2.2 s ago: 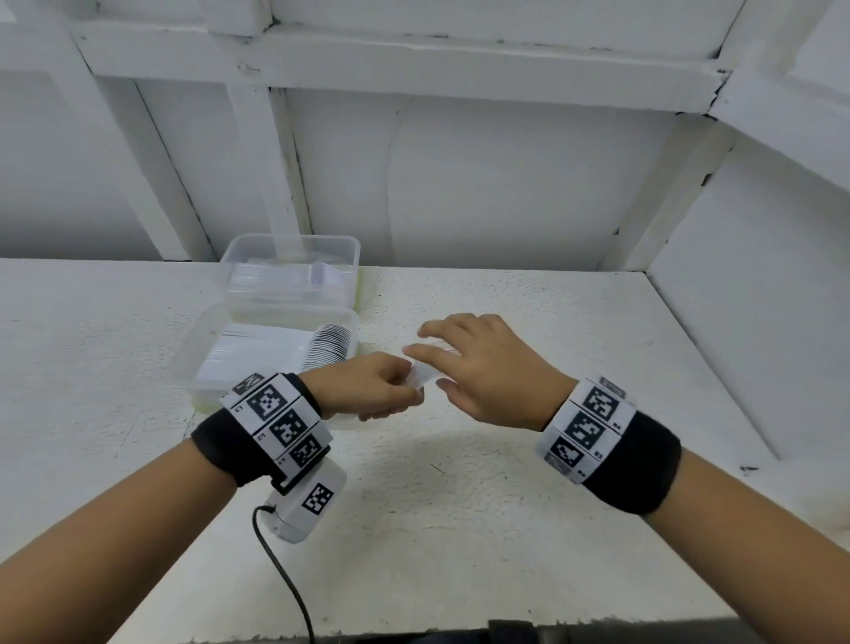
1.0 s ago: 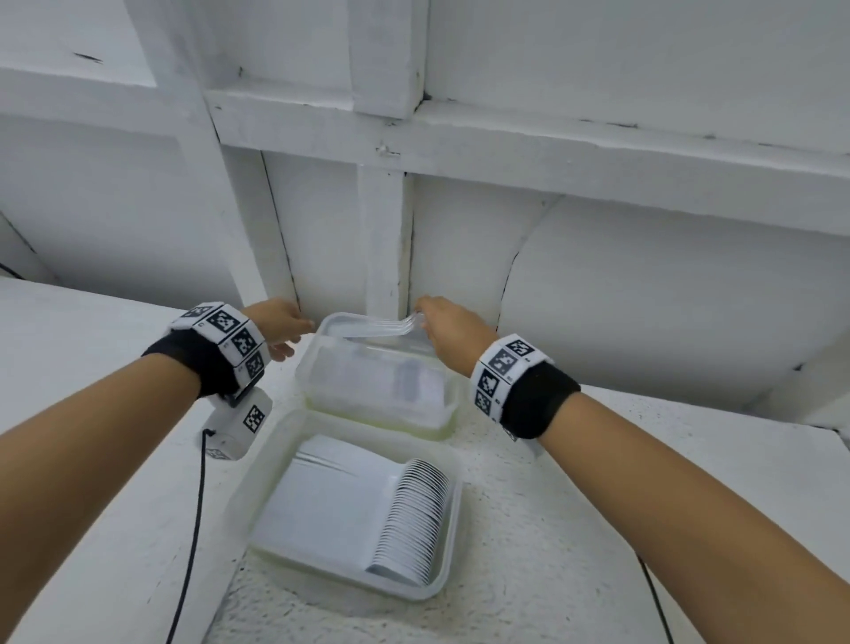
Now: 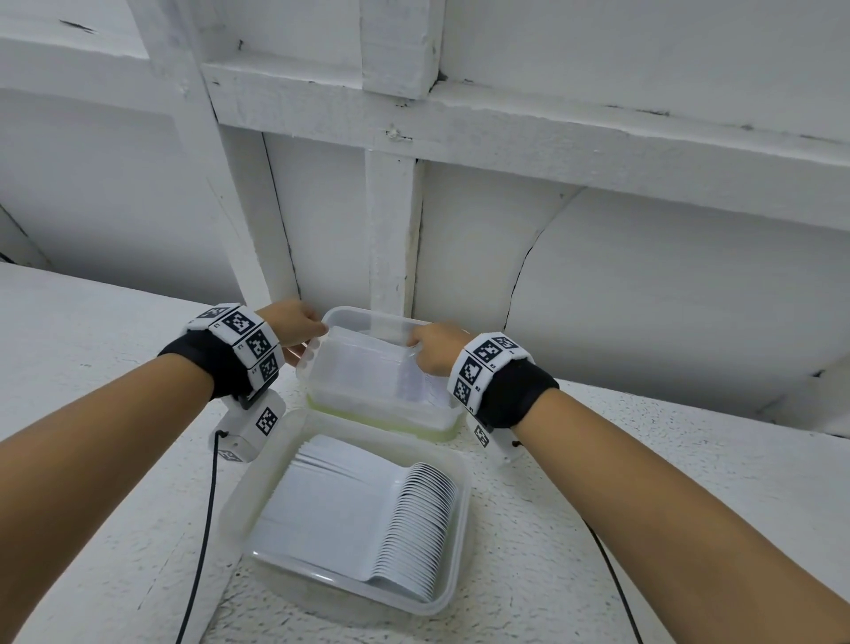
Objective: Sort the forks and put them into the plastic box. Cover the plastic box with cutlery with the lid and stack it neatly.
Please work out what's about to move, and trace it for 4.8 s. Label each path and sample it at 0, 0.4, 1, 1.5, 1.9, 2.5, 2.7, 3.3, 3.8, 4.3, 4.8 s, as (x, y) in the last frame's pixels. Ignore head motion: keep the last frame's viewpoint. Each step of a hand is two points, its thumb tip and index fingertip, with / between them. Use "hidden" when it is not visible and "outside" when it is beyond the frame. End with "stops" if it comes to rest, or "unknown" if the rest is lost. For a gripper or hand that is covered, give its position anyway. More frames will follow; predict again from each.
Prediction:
clear plastic box of spoons: (352, 518) (352, 518) (352, 518) (352, 518) (353, 525) (656, 638) outside outside stops
clear lid with green rim: (341, 544) (341, 544) (341, 544) (341, 544) (341, 544) (341, 544) (341, 544) (341, 544) (409, 586) outside (701, 633)
left hand: (323, 328)/(320, 340) (323, 329)/(321, 339) (323, 331)/(321, 340) (278, 346)/(278, 360) (269, 439)/(268, 452) (529, 534)/(531, 551) (586, 572)/(591, 595) outside/(418, 562) (426, 572)/(468, 542) (589, 507)/(549, 433) (587, 548)/(583, 547)
right hand: (425, 350)/(413, 347) (428, 342)/(420, 352) (414, 346)/(414, 370) (448, 343)/(447, 359) (453, 503)/(452, 484) (780, 598)/(766, 557) outside/(817, 619) outside/(711, 580) outside/(546, 524) outside (831, 616)/(816, 606)

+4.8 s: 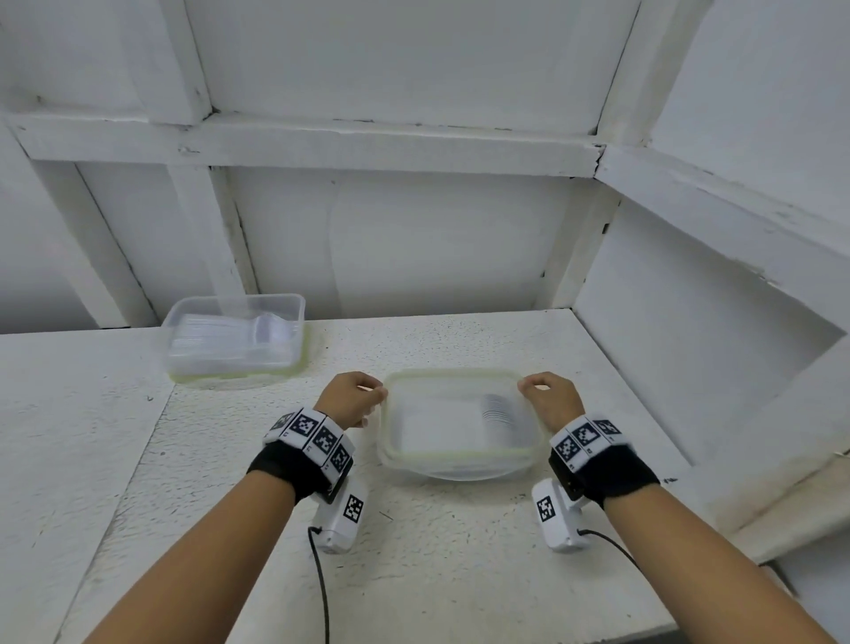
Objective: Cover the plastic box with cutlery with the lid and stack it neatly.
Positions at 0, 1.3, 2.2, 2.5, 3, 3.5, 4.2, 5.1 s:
clear plastic box of forks: (235, 337) (235, 337) (235, 337) (235, 337) (236, 335) (237, 326) (242, 445) (242, 445)
left hand: (383, 389)/(382, 392) (425, 410)/(409, 373) (455, 469)/(454, 407) (334, 373)/(336, 360) (153, 325)/(159, 335) (150, 326)/(159, 324) (143, 440)/(140, 451) (161, 353)/(160, 353)
right hand: (521, 381)/(521, 383) (489, 401)/(498, 367) (454, 406)/(455, 384) (418, 362)/(421, 349) (292, 308)/(299, 321) (304, 312)/(299, 307) (318, 391)/(327, 396) (315, 339)/(311, 340)

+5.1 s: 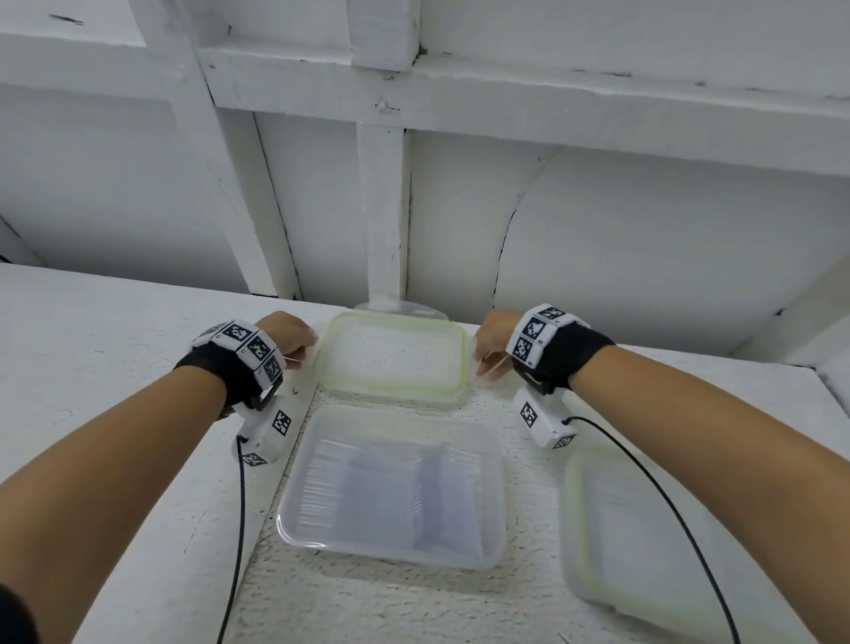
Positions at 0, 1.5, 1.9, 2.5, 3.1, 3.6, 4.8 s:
clear lid with green rim: (393, 356) (393, 473) (395, 477) (396, 476) (397, 481) (398, 479) (397, 471)
left hand: (311, 342)/(310, 343) (306, 420)/(314, 414) (312, 422)/(314, 416) (302, 435)/(302, 446) (356, 470)/(349, 413) (383, 560)/(389, 456) (302, 445)/(295, 468)
right hand: (476, 356)/(473, 358) (494, 462)/(499, 438) (501, 458)/(499, 440) (486, 475)/(503, 487) (459, 467)/(488, 420) (407, 428)/(419, 409) (486, 482)/(499, 469)

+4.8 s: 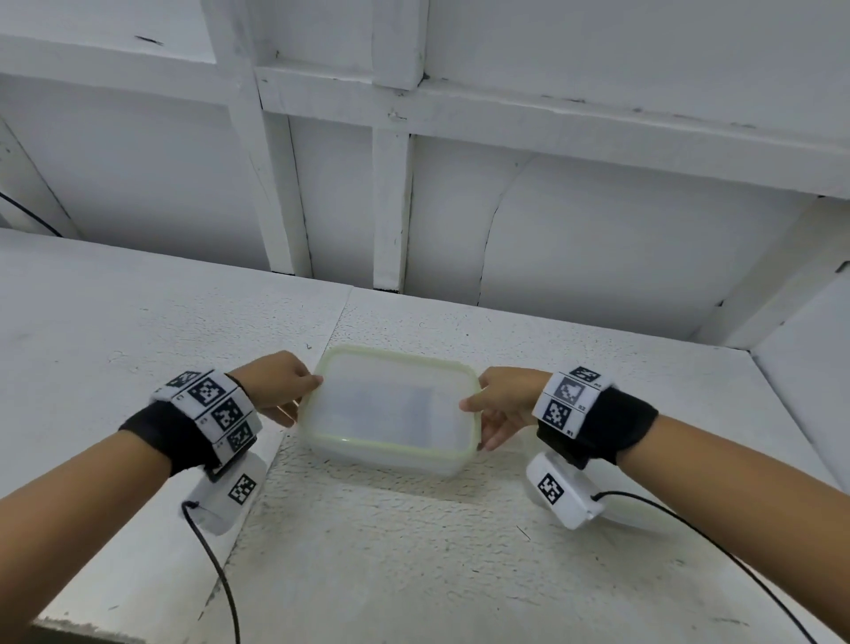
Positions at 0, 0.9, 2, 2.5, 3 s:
clear plastic box of spoons: (624, 485) (624, 485) (615, 470) (431, 391) (378, 374)
clear plastic box of forks: (392, 416) (397, 305) stops
clear lid with green rim: (627, 469) (627, 469) (618, 456) (432, 376) (379, 361)
clear lid with green rim: (393, 400) (398, 293) stops
left hand: (318, 375)/(310, 397) (335, 291)/(336, 289) (547, 416)/(534, 411) (364, 347)/(358, 349) (312, 338)/(310, 339)
right hand: (463, 409)/(475, 407) (453, 306)/(456, 306) (677, 436)/(676, 435) (512, 369)/(501, 354) (450, 357)/(443, 344)

